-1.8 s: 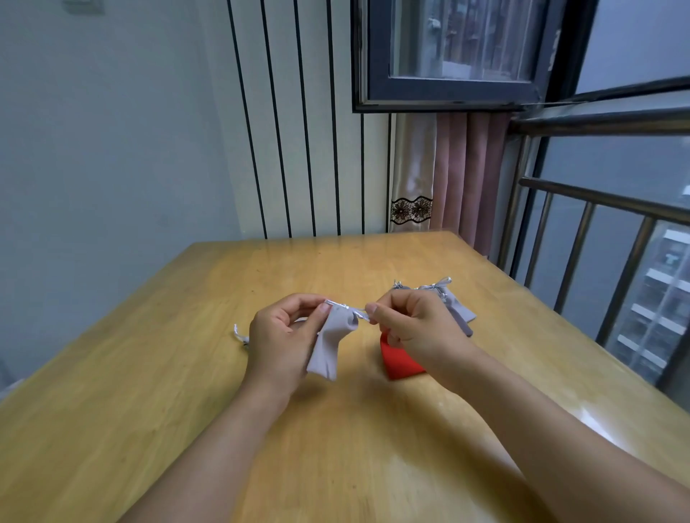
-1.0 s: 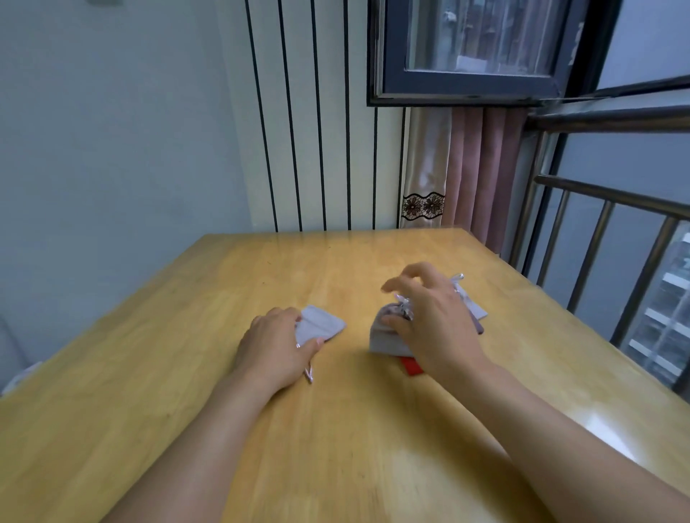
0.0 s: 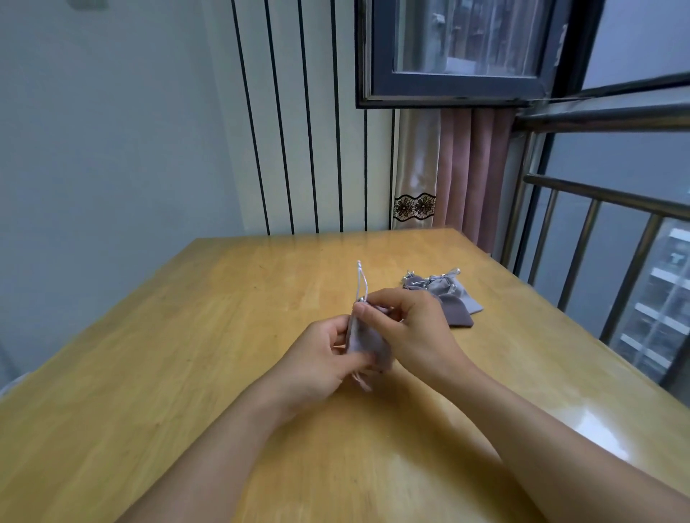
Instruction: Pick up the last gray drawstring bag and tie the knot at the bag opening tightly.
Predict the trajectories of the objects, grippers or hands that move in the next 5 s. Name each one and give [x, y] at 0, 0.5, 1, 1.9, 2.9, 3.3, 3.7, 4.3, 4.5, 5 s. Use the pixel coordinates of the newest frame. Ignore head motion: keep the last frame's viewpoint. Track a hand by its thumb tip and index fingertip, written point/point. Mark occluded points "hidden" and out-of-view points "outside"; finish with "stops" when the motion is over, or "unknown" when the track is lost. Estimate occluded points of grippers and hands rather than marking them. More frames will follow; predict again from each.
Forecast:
light gray drawstring bag: [368, 341] [373, 322] [332, 347] [356, 330] [353, 360] [370, 381] [356, 367] [364, 367] [347, 366] [344, 357]
left hand: [374, 355]/[383, 326] [343, 314]/[343, 345] [313, 275]/[324, 307] [286, 268]/[294, 294] [353, 290]/[366, 306] [371, 305]/[378, 329] [343, 298]/[362, 304] [347, 301]/[356, 303] [339, 294]/[347, 296] [336, 297]/[343, 297]
right hand: [357, 307]/[359, 319] [396, 278]/[382, 286] [380, 281]/[368, 297] [413, 259]/[430, 290] [364, 299]/[351, 298] [358, 299]/[354, 303] [368, 298]/[367, 289] [374, 295]/[369, 296] [353, 326]/[357, 311] [352, 321]/[357, 329]

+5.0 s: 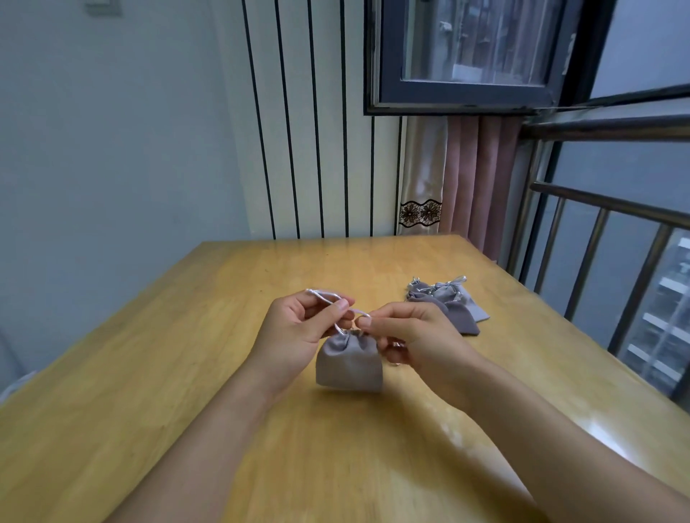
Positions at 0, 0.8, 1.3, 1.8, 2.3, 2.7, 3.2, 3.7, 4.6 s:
light gray drawstring bag: [349, 363] [367, 394] [362, 345] [378, 353] [357, 379] [355, 380] [353, 396] [360, 379] [353, 391]
left hand: [342, 303]/[349, 303] [367, 313]/[374, 315] [310, 277]/[321, 296] [354, 345]/[344, 360] [362, 315]/[376, 331] [359, 317]/[372, 328] [365, 342]/[375, 357] [357, 323]/[359, 309] [357, 338]/[364, 332]
right hand: [358, 327]/[363, 335] [367, 309]/[358, 318] [401, 280]/[405, 300] [366, 322]/[399, 346] [369, 317]/[391, 348] [374, 323]/[371, 337] [368, 348]/[372, 344] [376, 324]/[369, 315] [366, 345]/[361, 347]

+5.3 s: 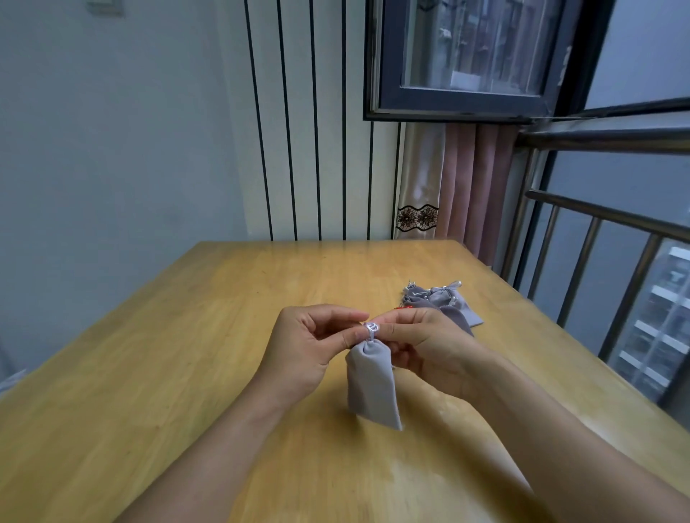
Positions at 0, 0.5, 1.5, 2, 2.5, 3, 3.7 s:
light gray drawstring bag: [372, 384] [370, 372] [357, 378] [356, 379] [360, 363] [363, 337] [366, 362]
left hand: [368, 333]/[367, 315] [360, 322]/[361, 320] [357, 331]/[364, 325] [363, 336]/[370, 334] [348, 323]/[349, 326] [337, 313]/[336, 321] [343, 345]/[328, 325]
right hand: [369, 335]/[363, 337] [363, 322]/[357, 337] [362, 327]/[359, 340] [362, 327]/[363, 334] [368, 321]/[370, 327] [360, 316]/[351, 321] [376, 358]/[397, 357]

